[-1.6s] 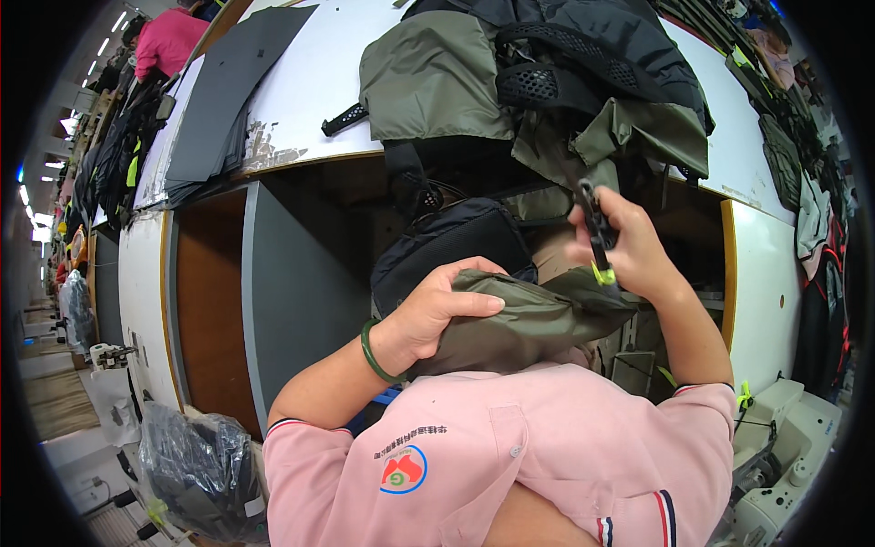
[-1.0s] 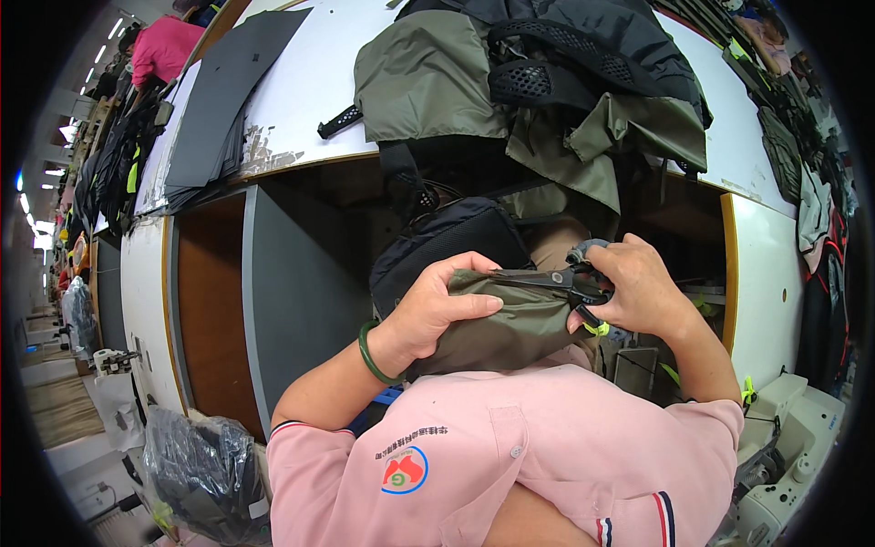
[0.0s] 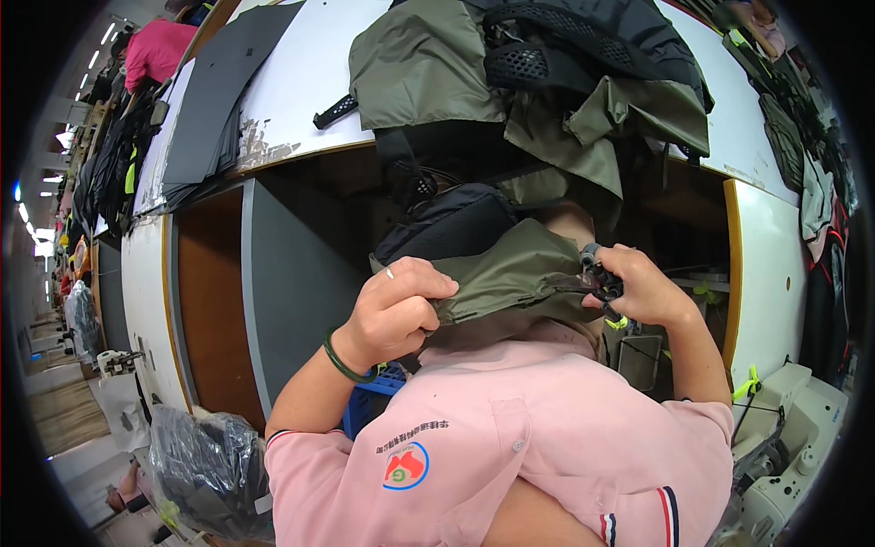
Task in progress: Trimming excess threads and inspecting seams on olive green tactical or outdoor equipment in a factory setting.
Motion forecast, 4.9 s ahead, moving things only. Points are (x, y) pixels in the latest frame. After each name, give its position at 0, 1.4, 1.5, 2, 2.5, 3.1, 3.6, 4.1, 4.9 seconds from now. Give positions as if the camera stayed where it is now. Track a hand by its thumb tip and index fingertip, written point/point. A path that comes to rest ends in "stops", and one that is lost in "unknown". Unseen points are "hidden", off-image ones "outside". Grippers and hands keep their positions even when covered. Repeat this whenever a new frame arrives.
black scissors with neon ribbon: (593, 282) (580, 213) (548, 217) (537, 263) (542, 201) (573, 172) (556, 204) (611, 224) (670, 203)
olive and black backpack panel: (499, 280) (382, 433) (387, 449) hidden hidden hidden hidden hidden hidden
olive and black backpack panel: (421, 71) (421, 71) (421, 71) (423, 56) (128, 47) (549, 411) (521, 371) (507, 316) (514, 284)
left hand: (433, 311)/(422, 322) (434, 428)/(422, 402) (409, 398)/(399, 385) (372, 77)/(377, 96) (57, 170)/(75, 103) (442, 383)/(440, 384) (428, 420)/(414, 433) (463, 278)/(454, 268) (486, 234)/(482, 238)
right hand: (593, 301)/(603, 279) (551, 223)/(558, 208) (527, 230)/(535, 213) (531, 292)/(541, 270) (511, 233)/(526, 210) (543, 196)/(553, 180) (534, 245)/(544, 228) (549, 252)/(569, 233) (610, 223)/(627, 209)

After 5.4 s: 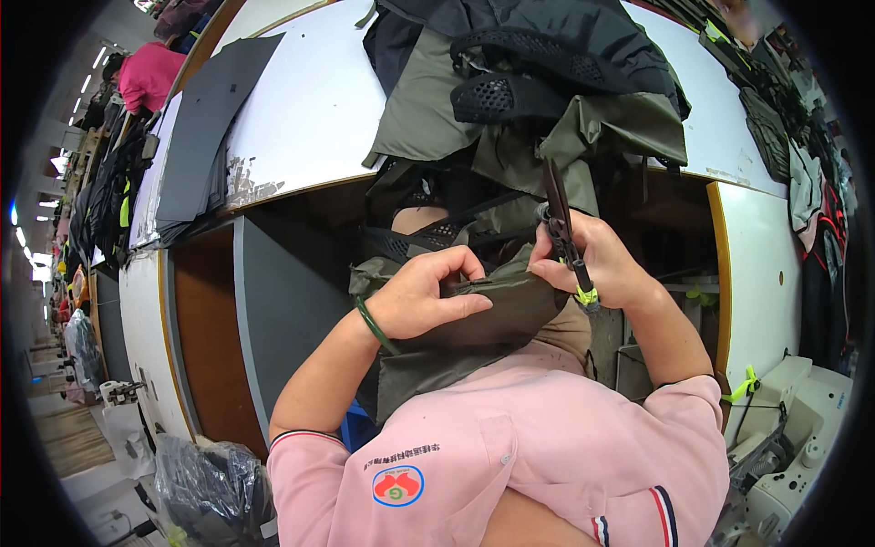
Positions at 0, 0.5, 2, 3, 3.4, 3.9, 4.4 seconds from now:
black scissors with neon ribbon: (561, 230) (602, 252) (587, 255) (556, 276) (567, 291) (588, 299) (569, 291)
olive and black backpack panel: (472, 317) (472, 301) (478, 304) (479, 316) (483, 301) (484, 296) (473, 296)
left hand: (488, 307)/(478, 288) (478, 303)/(468, 286) (478, 305)/(467, 292) (504, 317)/(493, 301) (488, 310)/(467, 302) (482, 322)/(464, 323) (485, 328)/(458, 330)
right hand: (539, 272)/(548, 255) (615, 271)/(631, 232) (612, 250)/(621, 229) (583, 299)/(605, 264) (561, 320)/(568, 298) (581, 344)/(594, 298) (596, 309)/(605, 269)

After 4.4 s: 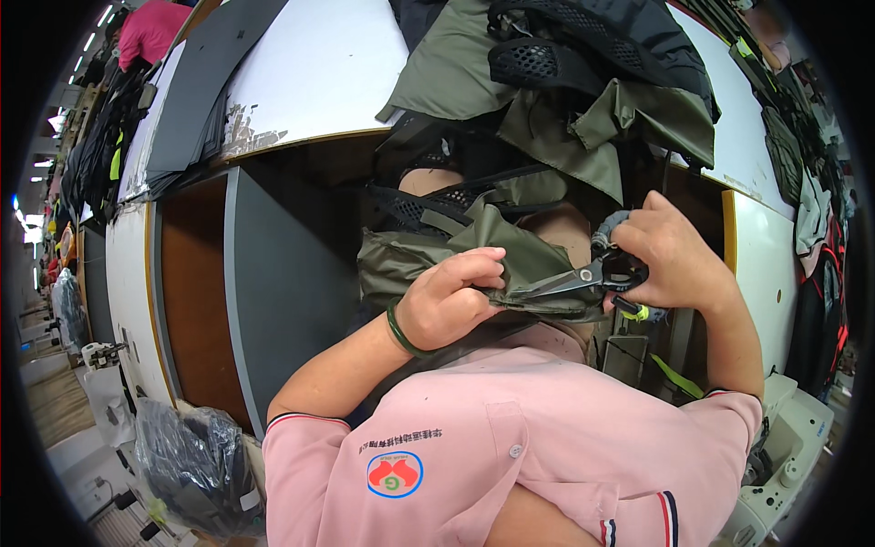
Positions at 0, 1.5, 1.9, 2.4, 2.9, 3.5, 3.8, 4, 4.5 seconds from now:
black scissors with neon ribbon: (591, 276) (624, 284) (616, 304) (616, 304) (587, 305) (617, 287) (623, 273) (593, 293) (577, 287)
olive and black backpack panel: (503, 271) (524, 280) (526, 283) (522, 285) (527, 290) (491, 282) (497, 283) (495, 282) (485, 281)
left hand: (498, 304)/(472, 305) (496, 314)/(513, 307) (490, 324)/(510, 319) (493, 328)/(511, 318) (508, 313)/(516, 292) (432, 289)/(441, 284) (436, 303)/(447, 309) (439, 301)/(450, 307) (443, 309)/(455, 315)
right hand: (615, 298)/(631, 258) (639, 303)/(660, 272) (634, 326)/(658, 295) (636, 318)/(658, 293) (589, 321)/(604, 305) (613, 309)/(627, 287) (596, 305)/(618, 272) (576, 315)/(594, 285) (551, 323)/(567, 282)

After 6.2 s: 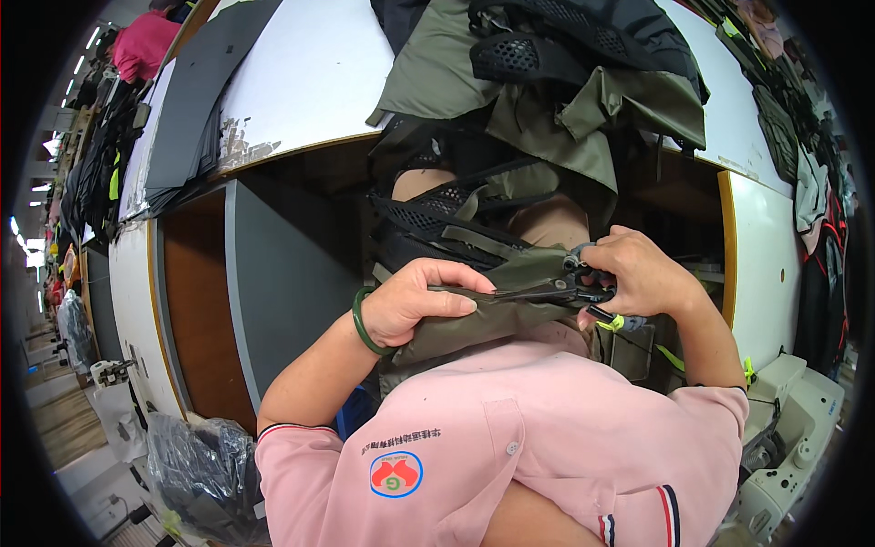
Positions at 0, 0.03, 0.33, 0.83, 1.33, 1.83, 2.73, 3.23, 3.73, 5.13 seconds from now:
black scissors with neon ribbon: (567, 286) (567, 286) (575, 258) (582, 241) (579, 245) (579, 244) (583, 252) (606, 212) (577, 240) (567, 235)
olive and black backpack panel: (489, 312) (490, 312) (489, 302) (501, 284) (503, 285) (503, 285) (503, 295) (506, 292) (501, 287) (496, 285)
left hand: (471, 308)/(489, 291) (471, 308)/(489, 291) (474, 298)/(495, 280) (481, 260)/(500, 235) (486, 259)/(502, 234) (487, 264)/(501, 236) (494, 277)/(512, 250) (490, 278)/(512, 252) (482, 268)/(501, 248) (472, 272)/(474, 249)
right hand: (583, 329)/(605, 281) (583, 329)/(606, 282) (580, 300)/(608, 262) (606, 246)/(630, 237) (595, 255)/(623, 238) (593, 260)/(624, 237) (602, 263)/(623, 232) (594, 245)/(625, 223) (602, 234)/(624, 221) (581, 233)/(605, 220)

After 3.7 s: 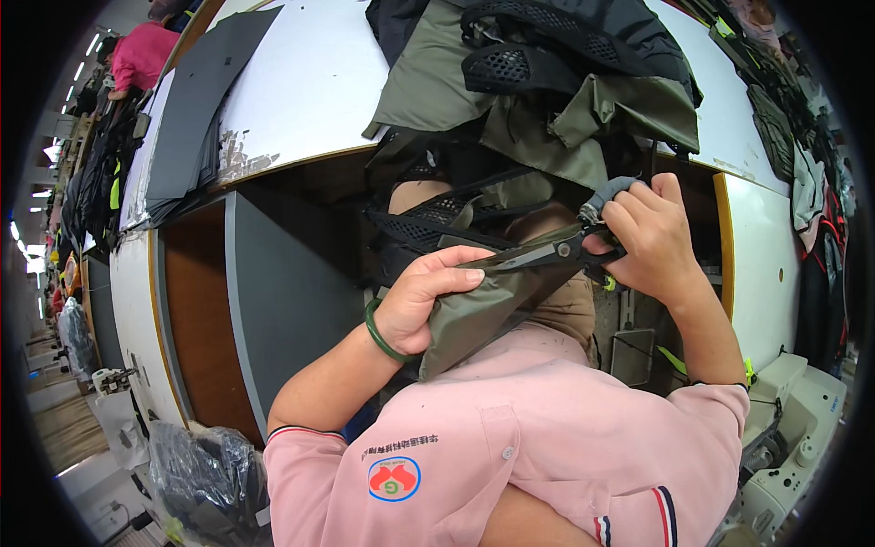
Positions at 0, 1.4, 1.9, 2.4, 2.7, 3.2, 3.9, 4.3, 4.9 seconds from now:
black scissors with neon ribbon: (570, 248) (559, 243) (560, 248) (558, 252) (556, 252) (559, 256) (572, 249) (560, 256) (588, 271)
olive and black backpack panel: (495, 295) (490, 294) (497, 295) (496, 298) (496, 298) (497, 299) (496, 301) (489, 282) (500, 274)
left hand: (476, 277)/(495, 257) (466, 282)/(468, 259) (474, 278)/(472, 255) (475, 279)/(473, 258) (479, 281)/(474, 260) (480, 288)/(482, 264) (476, 300)/(475, 275) (452, 314)/(454, 322) (461, 308)/(483, 304)
right hand: (595, 241)/(617, 228) (574, 240)/(597, 227) (588, 234)/(609, 231) (587, 239)/(604, 233) (588, 238)/(603, 235) (573, 286)/(595, 248) (570, 286)/(590, 251) (551, 281)/(558, 255) (579, 301)/(606, 260)

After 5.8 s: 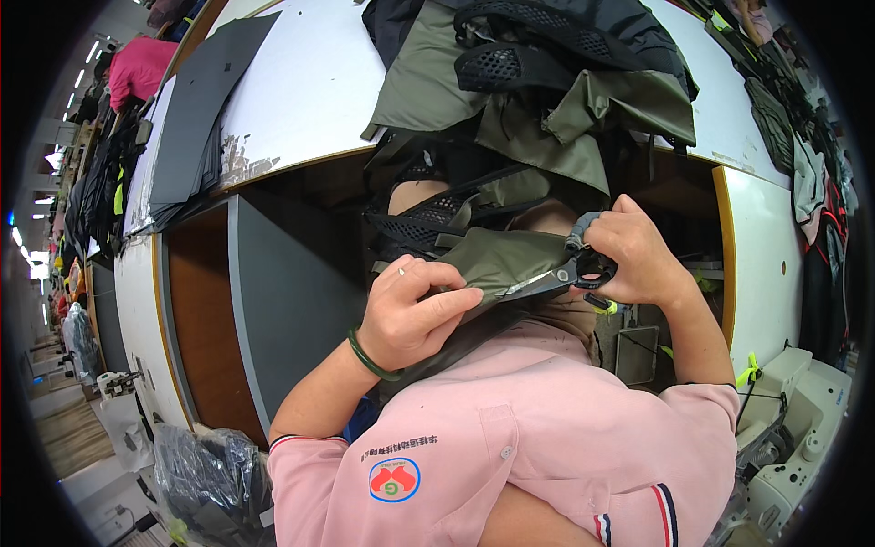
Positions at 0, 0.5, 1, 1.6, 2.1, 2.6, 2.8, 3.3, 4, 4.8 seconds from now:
black scissors with neon ribbon: (570, 273) (598, 253) (580, 229) (692, 89) (747, 91) hidden hidden (611, 184) (630, 187) (569, 218)
olive and black backpack panel: (498, 271) (501, 273) (458, 310) (387, 382) hidden hidden hidden hidden hidden hidden
olive and black backpack panel: (622, 105) (622, 105) (622, 105) (609, 101) (631, 95) (643, 35) (545, 252) (483, 247) (503, 241) (499, 288)
left hand: (462, 302)/(476, 295) (457, 303)/(471, 294) (406, 286)/(412, 281) (337, 441)/(341, 438) (444, 283)/(439, 262) (310, 111)/(279, 57) (281, 267)/(269, 234) (394, 273)/(392, 257) (476, 238)/(470, 233) (511, 298)/(521, 269)
right hand: (580, 285)/(601, 257) (577, 296)/(598, 253) (563, 255)/(580, 230) (672, 97)/(695, 113) (702, 71)/(710, 84) unknown

